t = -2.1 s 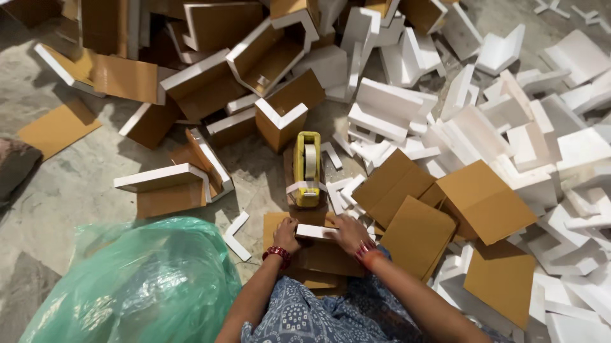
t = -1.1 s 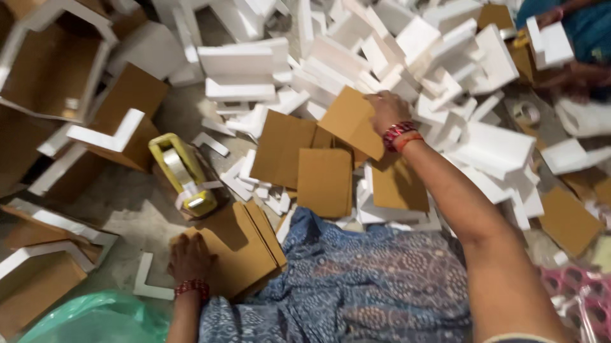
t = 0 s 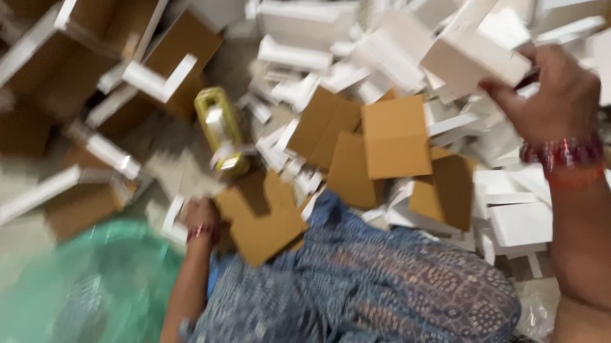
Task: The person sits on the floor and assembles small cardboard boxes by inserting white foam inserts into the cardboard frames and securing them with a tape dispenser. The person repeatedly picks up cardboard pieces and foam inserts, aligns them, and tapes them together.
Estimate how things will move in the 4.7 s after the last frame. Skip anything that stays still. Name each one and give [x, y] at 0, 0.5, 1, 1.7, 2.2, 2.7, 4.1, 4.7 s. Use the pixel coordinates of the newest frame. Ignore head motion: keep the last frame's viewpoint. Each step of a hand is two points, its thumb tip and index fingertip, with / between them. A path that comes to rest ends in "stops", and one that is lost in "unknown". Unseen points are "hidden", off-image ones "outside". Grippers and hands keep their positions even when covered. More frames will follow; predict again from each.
white L-shaped foam insert: [475, 55] [272, 214] [289, 181] [257, 235] [233, 212] [248, 208] [254, 205] [246, 207]
creased brown cardboard sheet: [260, 217] [238, 226] [259, 217] [255, 191] [232, 185] [240, 183] hidden hidden
creased brown cardboard sheet: [447, 191] [447, 191] [447, 191] [447, 191] [447, 191] [447, 191] [428, 177] [373, 172]
creased brown cardboard sheet: [395, 137] [395, 137] [395, 137] [395, 137] [395, 137] [382, 136] [338, 159] [338, 159]
left hand: [225, 220]/[208, 205] [221, 214]/[209, 207] [224, 210]/[213, 204] [222, 194]/[216, 193] [229, 216]/[216, 204] [221, 209]/[224, 191] stops
right hand: [482, 100]/[515, 81] [283, 204]/[271, 175] [314, 179]/[316, 158] [284, 224]/[269, 215] [245, 193]/[229, 182] [386, 141]/[405, 117] [425, 180]/[450, 158] [396, 175]/[390, 160]

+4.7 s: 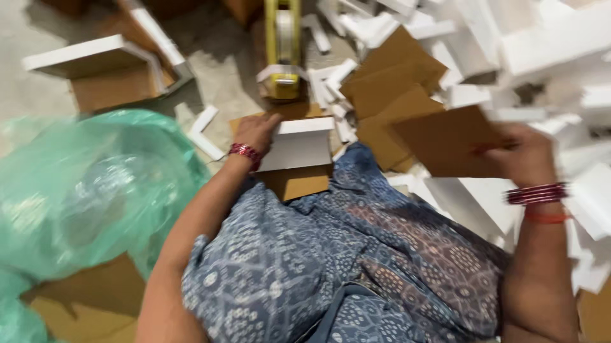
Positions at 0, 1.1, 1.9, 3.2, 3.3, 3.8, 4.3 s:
white L-shaped foam insert: [296, 143] [298, 131] [294, 127] [271, 124] [269, 122] [271, 125] [273, 131]
creased brown cardboard sheet: [453, 143] [300, 154] [297, 150] [284, 146] [284, 144] [282, 150] [287, 157]
left hand: [268, 135]/[277, 122] [280, 130]/[282, 126] [269, 140]/[265, 105] [278, 132]/[285, 114] [278, 131]/[285, 114] [278, 134]/[285, 117] [278, 137]/[285, 120]
right hand: [469, 155]/[467, 139] [329, 127]/[335, 106] [333, 134]/[324, 115] [303, 67]/[308, 72] [292, 65]/[300, 72] [305, 146]/[308, 143] [319, 136]/[318, 127]

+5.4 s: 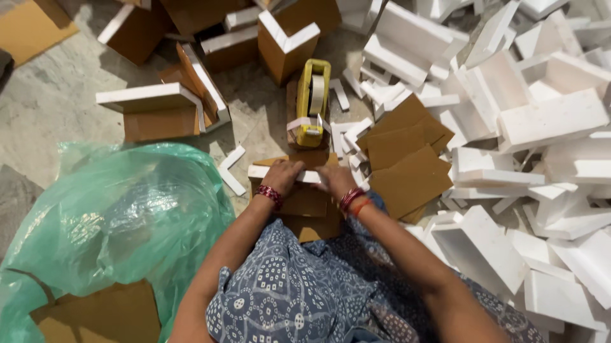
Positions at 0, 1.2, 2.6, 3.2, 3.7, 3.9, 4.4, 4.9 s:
white L-shaped foam insert: [291, 174] [336, 183] [323, 180] [335, 160] [374, 130] [347, 152] [294, 172] [291, 167]
creased brown cardboard sheet: [302, 199] [340, 205] [326, 205] [332, 192] [368, 169] [353, 182] [303, 196] [303, 193]
left hand: [296, 180]/[300, 169] [301, 186]/[308, 166] [308, 187]/[301, 169] [315, 183]/[306, 170] [340, 182]/[335, 160] [325, 176]/[326, 151] [293, 177]/[301, 168] [292, 176]/[305, 163]
right hand: [317, 183]/[317, 167] [309, 194]/[308, 195] [330, 173]/[334, 169] [343, 187]/[358, 171] [373, 174]/[389, 167] [355, 189]/[356, 192] [323, 124]/[328, 128] [327, 194]/[326, 195]

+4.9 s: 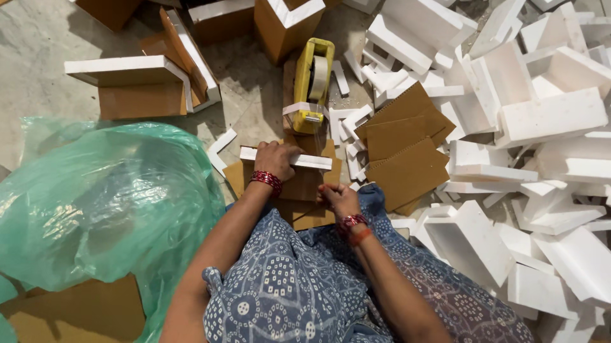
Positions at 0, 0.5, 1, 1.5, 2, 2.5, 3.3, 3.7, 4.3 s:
white L-shaped foam insert: [288, 158] [287, 163] [290, 168] [300, 183] [299, 177] [324, 174] [349, 177] [341, 174] [338, 177]
creased brown cardboard sheet: [299, 185] [298, 189] [300, 193] [304, 207] [302, 200] [322, 201] [350, 200] [348, 198] [322, 197]
left hand: [289, 167]/[302, 154] [286, 174]/[300, 157] [289, 178]/[301, 160] [293, 187]/[305, 171] [280, 176]/[285, 159] [305, 181]/[310, 162] [307, 174]/[311, 156] [308, 175]/[317, 158] [311, 175]/[306, 160]
right hand: [323, 186]/[322, 188] [329, 172]/[328, 163] [311, 157]/[317, 158] [331, 167]/[331, 164] [340, 180]/[335, 172] [318, 115]/[328, 120] [317, 168]/[316, 168] [309, 185]/[309, 185] [325, 169]/[324, 169]

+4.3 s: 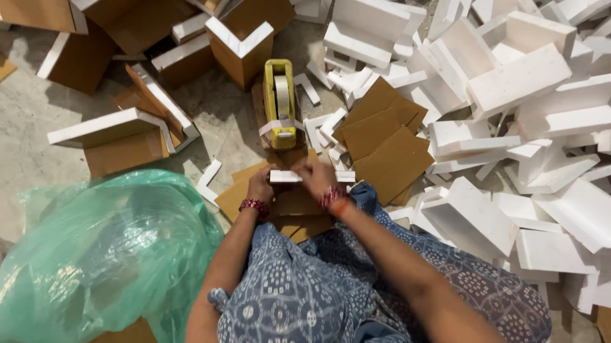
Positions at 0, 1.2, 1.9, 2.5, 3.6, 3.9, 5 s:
white L-shaped foam insert: [311, 176] [306, 173] [459, 73] hidden hidden hidden hidden
white L-shaped foam insert: [470, 217] [470, 217] [470, 217] [451, 216] [465, 159] [337, 213] [303, 204]
creased brown cardboard sheet: hidden hidden [285, 193] [289, 194] [301, 207] [287, 210] [291, 167]
left hand: [285, 180]/[278, 167] [273, 179]/[276, 168] [252, 200]/[242, 180] [251, 178]/[256, 166] [278, 195]/[272, 181] [288, 211]/[279, 194] [267, 166]/[276, 151]
right hand: [296, 172]/[296, 171] [312, 179]/[307, 166] [440, 121]/[436, 80] [457, 226]/[475, 185] [455, 181]/[478, 168] [354, 239]/[344, 210] [336, 181]/[326, 166]

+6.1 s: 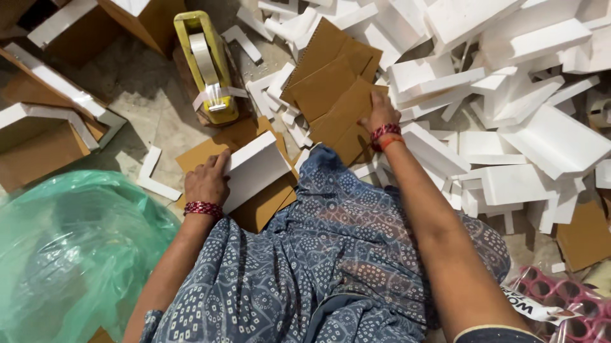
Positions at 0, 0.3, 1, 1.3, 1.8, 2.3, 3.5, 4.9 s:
creased brown cardboard sheet: [348, 122] [347, 139] [257, 181] [259, 179] [250, 183] [249, 176] [225, 181] [244, 184]
white L-shaped foam insert: [254, 170] [250, 183] [252, 151] [254, 150] [243, 155] [237, 154] [211, 158] [226, 163]
left hand: [226, 177]/[227, 152] [224, 190]/[226, 162] [231, 173]/[236, 146] [226, 173]/[232, 150] [219, 165]/[220, 159] [220, 166]/[220, 155] [232, 160]/[232, 145] [231, 163]/[232, 156]
right hand: [357, 118]/[371, 89] [363, 134]/[372, 118] [284, 168]/[284, 151] [281, 163]/[279, 145] [280, 156]/[279, 141] [275, 145]/[260, 116] [266, 168]/[266, 170] [263, 143]/[263, 139]

